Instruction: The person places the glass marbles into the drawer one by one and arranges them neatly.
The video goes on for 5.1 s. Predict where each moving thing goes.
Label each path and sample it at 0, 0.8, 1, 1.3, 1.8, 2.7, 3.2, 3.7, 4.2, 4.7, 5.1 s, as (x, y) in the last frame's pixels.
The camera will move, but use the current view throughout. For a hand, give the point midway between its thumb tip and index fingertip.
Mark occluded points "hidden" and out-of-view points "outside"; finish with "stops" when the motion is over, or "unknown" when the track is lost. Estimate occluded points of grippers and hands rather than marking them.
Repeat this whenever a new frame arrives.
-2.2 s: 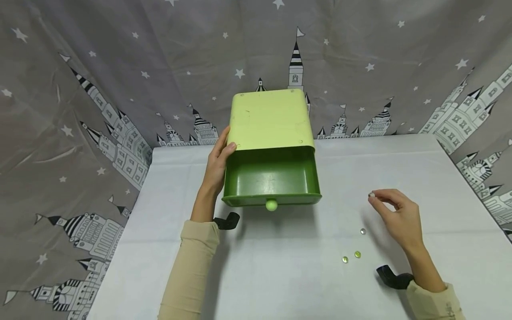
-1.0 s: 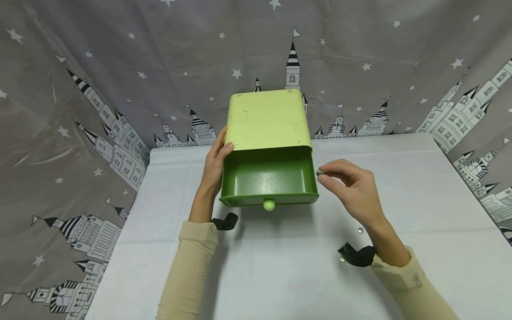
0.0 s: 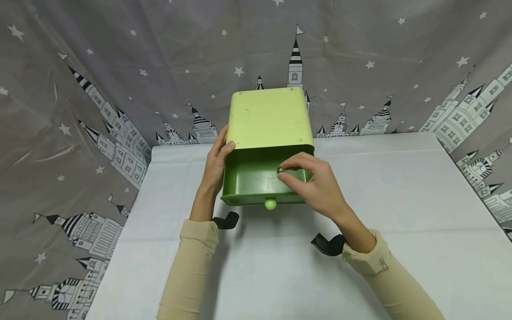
right hand: (270, 174) (272, 172) (273, 173) (274, 175) (281, 181) (325, 200) (344, 213) (352, 218) (353, 222) (353, 225) (353, 227)

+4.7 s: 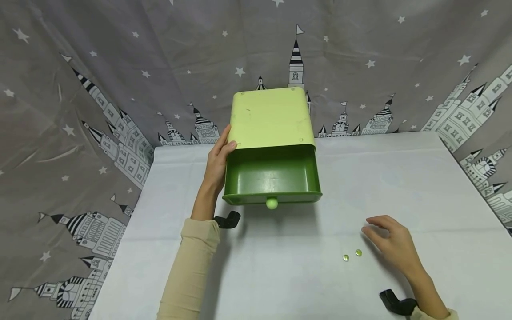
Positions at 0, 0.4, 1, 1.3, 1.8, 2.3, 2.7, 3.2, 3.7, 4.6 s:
clear glass marble: (363, 230) (363, 230) (363, 230) (364, 230) (363, 229) (364, 228) (365, 228) (364, 227) (364, 227) (362, 203)
right hand: (354, 225) (354, 227) (355, 228) (355, 229) (354, 229) (355, 228) (355, 228) (354, 228) (354, 226) (349, 206)

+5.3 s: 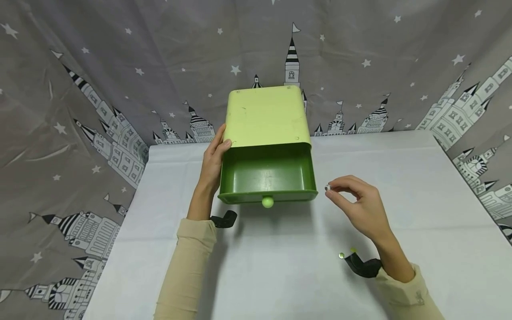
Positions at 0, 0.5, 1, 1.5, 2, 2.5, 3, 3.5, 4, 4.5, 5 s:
clear glass marble: (328, 188) (317, 181) (289, 171) (277, 169) hidden hidden hidden hidden hidden hidden hidden
right hand: (318, 190) (306, 183) (277, 175) (267, 172) (268, 170) (269, 172) (280, 177) (302, 188) (323, 202) (338, 221) (342, 239)

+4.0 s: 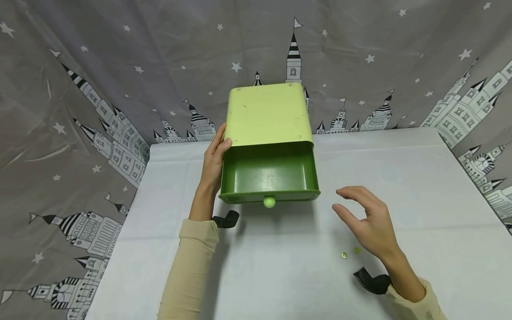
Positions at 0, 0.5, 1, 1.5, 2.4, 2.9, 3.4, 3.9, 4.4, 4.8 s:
yellow-green glass marble: (357, 251) (357, 251) (357, 251) (357, 251) (357, 251) (358, 248) (357, 245) (361, 237) (362, 230) (363, 214)
right hand: (325, 202) (341, 221) (345, 239) (346, 244) (346, 248) (345, 249) (346, 246) (348, 238) (349, 231) (350, 217)

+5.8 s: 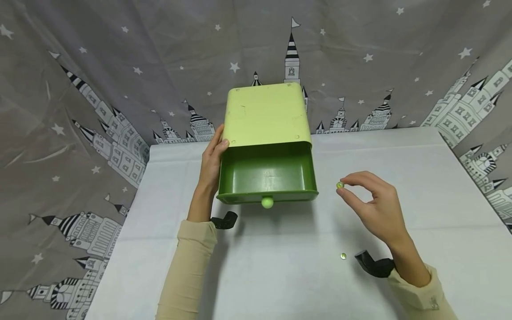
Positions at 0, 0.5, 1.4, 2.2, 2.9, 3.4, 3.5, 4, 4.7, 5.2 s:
yellow-green glass marble: (340, 185) (323, 176) (285, 167) hidden hidden hidden hidden hidden hidden hidden
right hand: (330, 188) (313, 179) (273, 171) (266, 172) (277, 174) (297, 181) (301, 183) (316, 197) (339, 221) (340, 231)

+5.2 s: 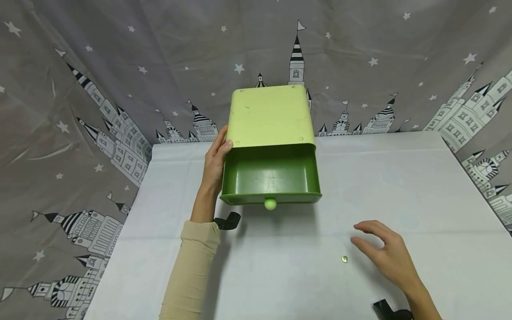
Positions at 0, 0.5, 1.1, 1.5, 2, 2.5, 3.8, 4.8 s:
pale green glass marble: (345, 260) (345, 260) (345, 260) (345, 258) (346, 257) (347, 253) (348, 248) (358, 220)
right hand: (342, 234) (340, 242) (334, 248) (331, 255) (334, 259) (334, 253) (335, 248) (347, 221)

